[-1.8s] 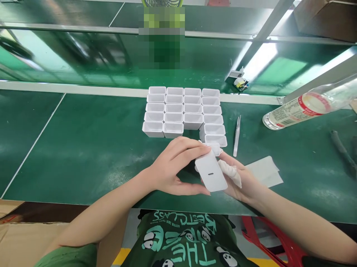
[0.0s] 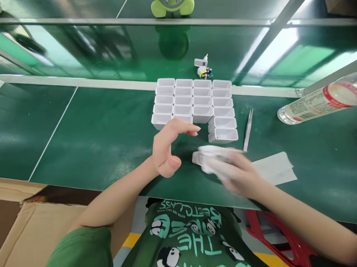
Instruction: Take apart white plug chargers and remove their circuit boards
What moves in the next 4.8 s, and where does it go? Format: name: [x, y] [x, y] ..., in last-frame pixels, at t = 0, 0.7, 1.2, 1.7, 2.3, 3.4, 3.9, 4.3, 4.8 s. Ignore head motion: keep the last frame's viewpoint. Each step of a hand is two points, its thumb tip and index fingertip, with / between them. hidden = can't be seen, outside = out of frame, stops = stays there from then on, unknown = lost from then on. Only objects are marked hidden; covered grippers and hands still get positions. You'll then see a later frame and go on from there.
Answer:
white plug charger: [204, 159] [216, 156] [211, 156] [217, 162] [213, 163] [221, 152] [262, 21] [236, 6] [236, 6]
white charger casing: [183, 119] [183, 119] [183, 119] [183, 119] [183, 119] [183, 119] [183, 119] [171, 126] [183, 121]
left hand: [177, 167]/[199, 134] [222, 190]/[223, 134] [223, 191]/[218, 135] [215, 169]/[217, 149] [210, 169]/[210, 157] [209, 159]/[211, 140] [192, 140]/[195, 129] [193, 140]/[192, 131] [187, 137]/[195, 128]
right hand: [222, 168]/[206, 163] [231, 158]/[227, 136] [226, 160]/[222, 146] [223, 170]/[222, 146] [227, 166]/[229, 143] [231, 162]/[237, 143] [244, 66]/[258, 56] unknown

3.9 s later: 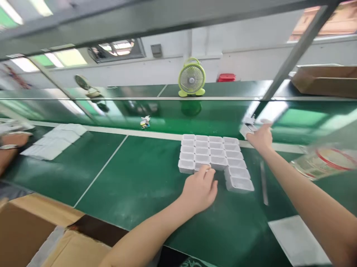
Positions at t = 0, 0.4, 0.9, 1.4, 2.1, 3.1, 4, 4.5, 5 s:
white plug charger: [248, 129] [234, 126] stops
white charger casing: [241, 185] [241, 185] [241, 185] [240, 182] [240, 182] [219, 169] [220, 176] [224, 194] [227, 197]
circuit board with white plug cap: hidden hidden hidden hidden hidden hidden [324, 124] [324, 124] [284, 125]
left hand: [215, 182]/[216, 173] [215, 183]/[214, 174] [210, 179]/[216, 172] [210, 175]/[213, 172] [206, 173]/[210, 171] [214, 183]/[220, 176] [219, 188]/[223, 186] [227, 203]/[229, 192] [227, 218]/[235, 196]

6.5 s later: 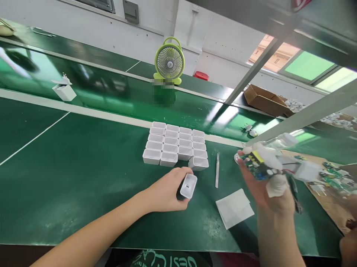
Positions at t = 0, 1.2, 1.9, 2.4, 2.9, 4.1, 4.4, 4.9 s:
white charger casing: [188, 186] [189, 189] [195, 188] [195, 190] stops
circuit board with white plug cap: [268, 162] [207, 174] [213, 180] [218, 184] [214, 186] [211, 185] [208, 182] [203, 174]
left hand: [188, 200]/[194, 175] [190, 205]/[191, 170] [203, 210]/[198, 175] [195, 203]/[202, 174] [197, 205]/[204, 176] [196, 201]/[201, 175] [196, 201]/[200, 174] [199, 214]/[196, 166]
right hand: [269, 173]/[258, 151] [206, 194]/[203, 174] unknown

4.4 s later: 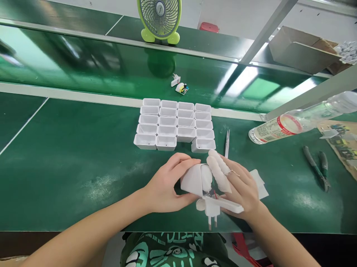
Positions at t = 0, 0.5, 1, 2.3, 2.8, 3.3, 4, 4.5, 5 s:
white charger casing: [193, 180] [194, 181] [200, 173] [191, 172] [186, 169] [186, 172] [186, 175] [197, 177] [204, 184]
circuit board with white plug cap: [209, 189] [185, 180] [192, 166] [194, 164] [191, 164] [189, 164] [188, 169] [196, 153] [197, 160]
left hand: [197, 192]/[202, 162] [200, 208]/[196, 153] [188, 173]/[197, 168] [197, 188]/[195, 170] [200, 187]/[188, 162] [172, 180]/[175, 157] [166, 187]/[179, 157] [195, 225]/[196, 172] [200, 200]/[200, 170]
right hand: [213, 196]/[213, 165] [199, 186]/[191, 166] [197, 180]/[196, 155] [201, 179]/[190, 171] [200, 179]/[190, 170] [202, 180]/[191, 175] [203, 205]/[195, 204] [206, 178]/[202, 159] [212, 172]/[196, 161]

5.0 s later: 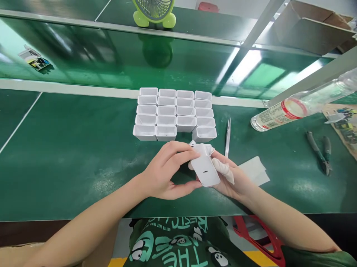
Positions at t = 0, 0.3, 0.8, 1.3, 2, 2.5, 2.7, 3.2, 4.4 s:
white charger casing: [205, 170] [188, 165] [183, 164] [199, 170] [199, 168] [189, 161] [187, 159] [209, 163] [213, 71]
circuit board with white plug cap: [198, 148] [196, 153] [183, 156] [195, 148] [198, 149] [191, 150] [189, 151] [205, 140] [218, 54]
left hand: [202, 186]/[201, 156] [177, 172]/[187, 150] [181, 171]/[189, 151] [190, 177]/[204, 156] [186, 171]/[202, 152] [173, 165]/[189, 151] [172, 164]/[187, 150] [188, 182]/[205, 152] [172, 144]/[181, 134]
right hand: [213, 159]/[196, 149] [205, 179]/[196, 165] [202, 172]/[189, 170] [208, 161]/[194, 149] [206, 159]/[192, 151] unknown

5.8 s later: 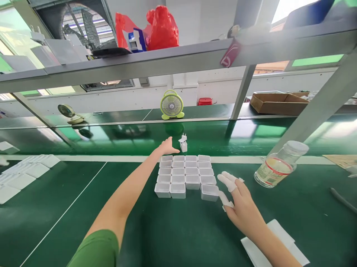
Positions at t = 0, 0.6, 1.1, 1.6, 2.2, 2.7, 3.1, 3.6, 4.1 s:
white charger casing: [184, 147] [181, 149] [206, 221] [210, 229] [210, 224] [211, 224] [215, 222] stops
circuit board with white plug cap: [183, 139] [174, 139] [198, 211] [201, 224] [200, 222] [201, 223] [205, 224] stops
metal tweezers: [230, 195] [230, 195] [247, 185] [244, 192] [251, 216] [250, 216] [250, 210] [247, 208] [243, 212]
left hand: [178, 146]/[174, 139] [184, 149]/[175, 139] [212, 231]/[200, 199] [216, 243]/[204, 210] [208, 233]/[202, 214] [208, 229]/[200, 218] [207, 226]/[206, 218] stops
right hand: [228, 197]/[219, 177] [240, 192]/[233, 177] [246, 182]/[241, 171] [231, 194]/[225, 185] [230, 223]/[234, 221] [230, 222]/[231, 220] [230, 222]/[234, 217] [228, 222]/[227, 214] [225, 223]/[224, 217]

